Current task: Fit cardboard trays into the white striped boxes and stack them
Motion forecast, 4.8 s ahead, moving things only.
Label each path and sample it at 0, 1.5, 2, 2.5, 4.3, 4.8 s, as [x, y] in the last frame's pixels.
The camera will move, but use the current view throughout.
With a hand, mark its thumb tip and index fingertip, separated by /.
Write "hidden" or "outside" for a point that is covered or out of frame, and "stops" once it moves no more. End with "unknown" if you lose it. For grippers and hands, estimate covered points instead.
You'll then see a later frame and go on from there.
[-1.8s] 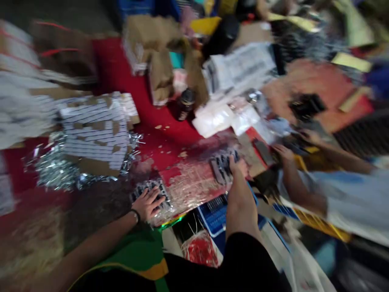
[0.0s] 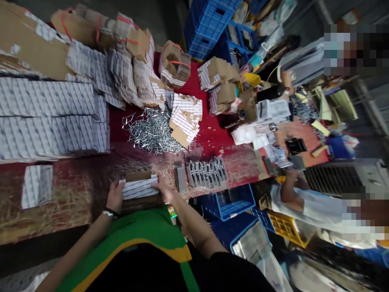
white striped box: [140, 187] [148, 175] [151, 169] [139, 179] [50, 185] [50, 185]
white striped box: hidden hidden hidden hidden [143, 162] [131, 205]
right hand: [149, 185]/[151, 175] [148, 179]/[150, 178] [168, 183]/[171, 181] [151, 176]/[152, 174] [157, 165]/[162, 153] [144, 195]/[141, 186]

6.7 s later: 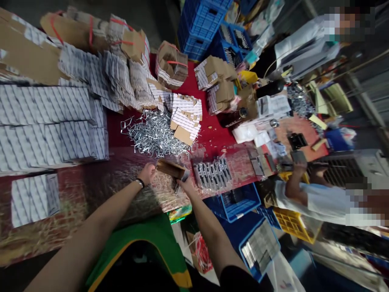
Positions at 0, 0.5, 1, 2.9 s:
white striped box: [171, 170] [171, 167] [170, 171] [146, 197]
left hand: [154, 170]/[153, 172] [158, 168]/[154, 169] [158, 166]/[152, 164] [136, 202]/[138, 190]

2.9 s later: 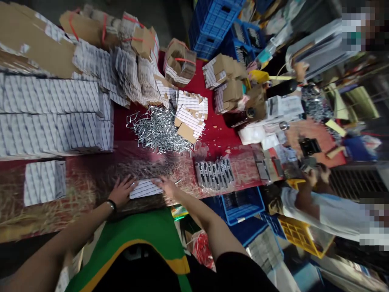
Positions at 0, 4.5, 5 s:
white striped box: [146, 188] [54, 181] [54, 181]

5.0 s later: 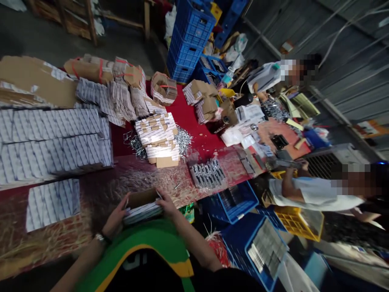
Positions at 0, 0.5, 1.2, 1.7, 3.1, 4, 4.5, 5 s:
white striped box: [143, 208] [170, 213] [191, 192] [171, 180] [153, 191] [158, 189] [87, 194] [84, 192]
white striped box: hidden hidden hidden hidden hidden [165, 153] [164, 160] [159, 186]
left hand: [130, 206]/[131, 193] [173, 209]/[170, 209] [185, 186]/[185, 187] [156, 187]/[154, 189] [149, 200]/[156, 188] [153, 199]/[155, 188] [108, 181]/[91, 181] [146, 184]/[144, 183]
right hand: [156, 200]/[153, 191] [181, 210]/[180, 208] [199, 184]/[200, 182] [170, 188]/[169, 188] [172, 188]/[168, 181] unknown

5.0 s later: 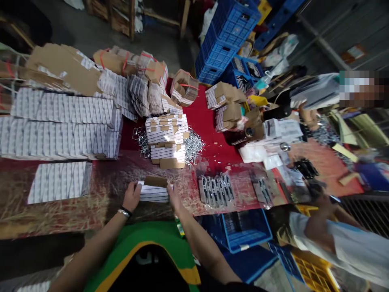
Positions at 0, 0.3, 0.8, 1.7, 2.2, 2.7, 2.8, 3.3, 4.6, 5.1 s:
white striped box: [154, 191] [147, 214] [141, 217] [171, 184] [162, 187] [163, 191] [161, 194] [165, 193] [94, 176] [94, 176]
white striped box: hidden hidden hidden hidden hidden hidden hidden hidden [155, 207] [146, 216]
metal lock body: [202, 191] [202, 191] [202, 191] [205, 186] [173, 194] hidden hidden hidden hidden hidden
left hand: [139, 186]/[139, 184] [133, 212]/[137, 199] [139, 217]/[140, 211] [146, 170]/[145, 171] [157, 191]/[158, 184] [152, 195]/[157, 185] [155, 201]/[159, 188] [163, 203]/[167, 190] [142, 203]/[145, 192] [141, 215]/[141, 212]

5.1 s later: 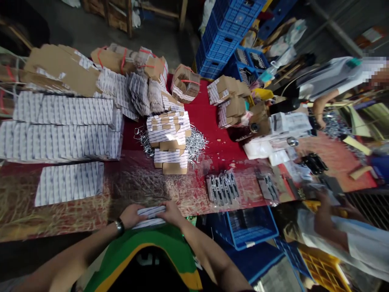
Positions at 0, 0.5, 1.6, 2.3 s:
white striped box: [150, 217] [176, 183] [167, 188] [168, 189]
metal lock body: [210, 190] [210, 190] [165, 190] hidden
left hand: [146, 216]/[146, 213] [153, 155]/[153, 155] unknown
right hand: [157, 212]/[159, 206] [169, 188]/[170, 186] [177, 186]/[178, 186] [173, 198]/[171, 183]

